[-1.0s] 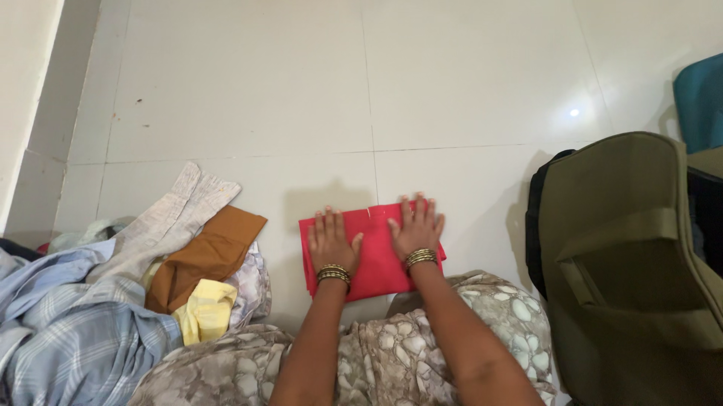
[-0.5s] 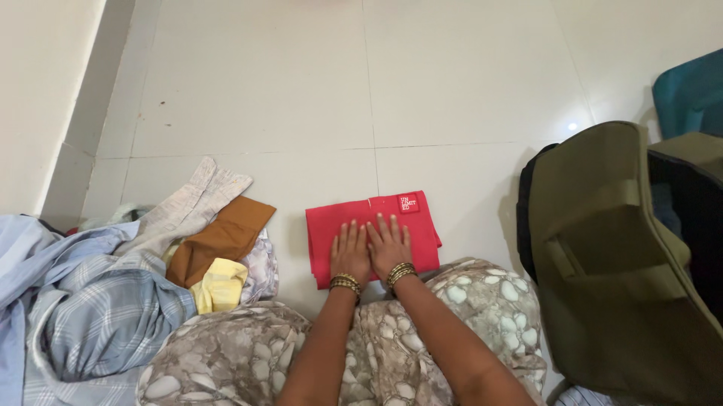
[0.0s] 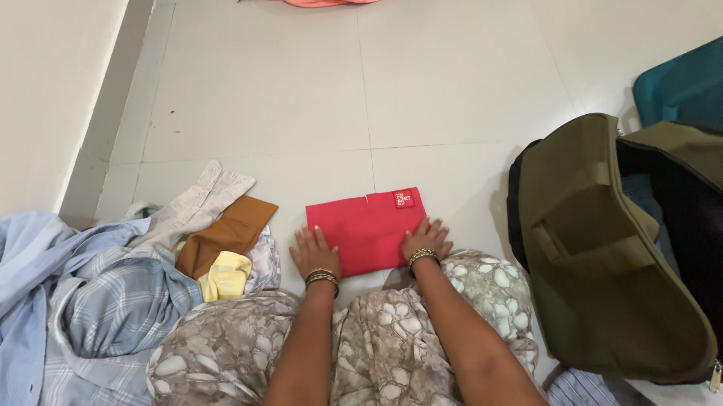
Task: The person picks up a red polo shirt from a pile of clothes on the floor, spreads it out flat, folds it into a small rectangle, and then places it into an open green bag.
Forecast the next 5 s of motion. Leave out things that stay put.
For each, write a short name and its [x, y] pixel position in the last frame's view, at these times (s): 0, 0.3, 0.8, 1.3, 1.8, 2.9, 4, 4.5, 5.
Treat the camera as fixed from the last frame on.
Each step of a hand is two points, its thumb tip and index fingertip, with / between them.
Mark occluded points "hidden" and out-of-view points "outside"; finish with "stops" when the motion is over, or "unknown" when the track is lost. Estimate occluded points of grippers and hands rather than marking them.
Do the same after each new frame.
red polo shirt: [367, 232] [367, 232] [367, 232] [367, 232] [367, 232] [364, 232] [363, 251] [346, 202] [343, 195]
left hand: [337, 245]/[315, 225] [380, 267]/[371, 235] [360, 249]/[347, 223] [359, 240]/[344, 216] [348, 234]/[325, 214] [333, 239]/[308, 222] [312, 226]/[308, 207] [280, 214]/[280, 205] [336, 247]/[326, 219]
right hand: [405, 231]/[425, 213] [380, 257]/[381, 227] [388, 245]/[392, 218] [382, 233]/[393, 207] [380, 222]/[401, 202] [404, 221]/[424, 220] [405, 230]/[398, 220] [428, 214]/[425, 204] [384, 241]/[374, 218]

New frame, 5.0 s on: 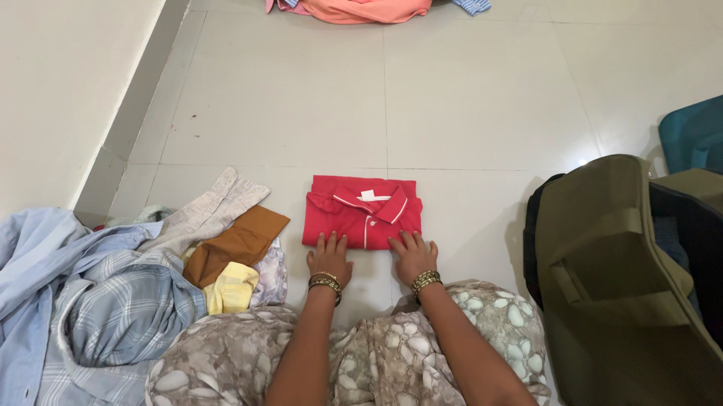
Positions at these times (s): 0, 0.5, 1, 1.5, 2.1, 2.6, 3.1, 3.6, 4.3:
red polo shirt: [363, 213] [383, 248] [386, 255] [379, 251] [380, 243] [378, 243] [377, 240] [375, 235] [377, 234]
left hand: [351, 264]/[343, 235] [379, 292]/[363, 271] [358, 233]/[347, 230] [364, 232]/[352, 234] [322, 228]/[320, 221] [333, 239]/[330, 231] [316, 228]/[300, 224] [327, 224]/[312, 214] [351, 247]/[319, 235]
right hand: [400, 262]/[391, 238] [416, 276]/[418, 268] [420, 236]/[423, 235] [407, 234]/[417, 232] [455, 226]/[451, 222] [424, 234]/[434, 238] [438, 224]/[444, 226] [430, 227]/[438, 214] [417, 222]/[436, 213]

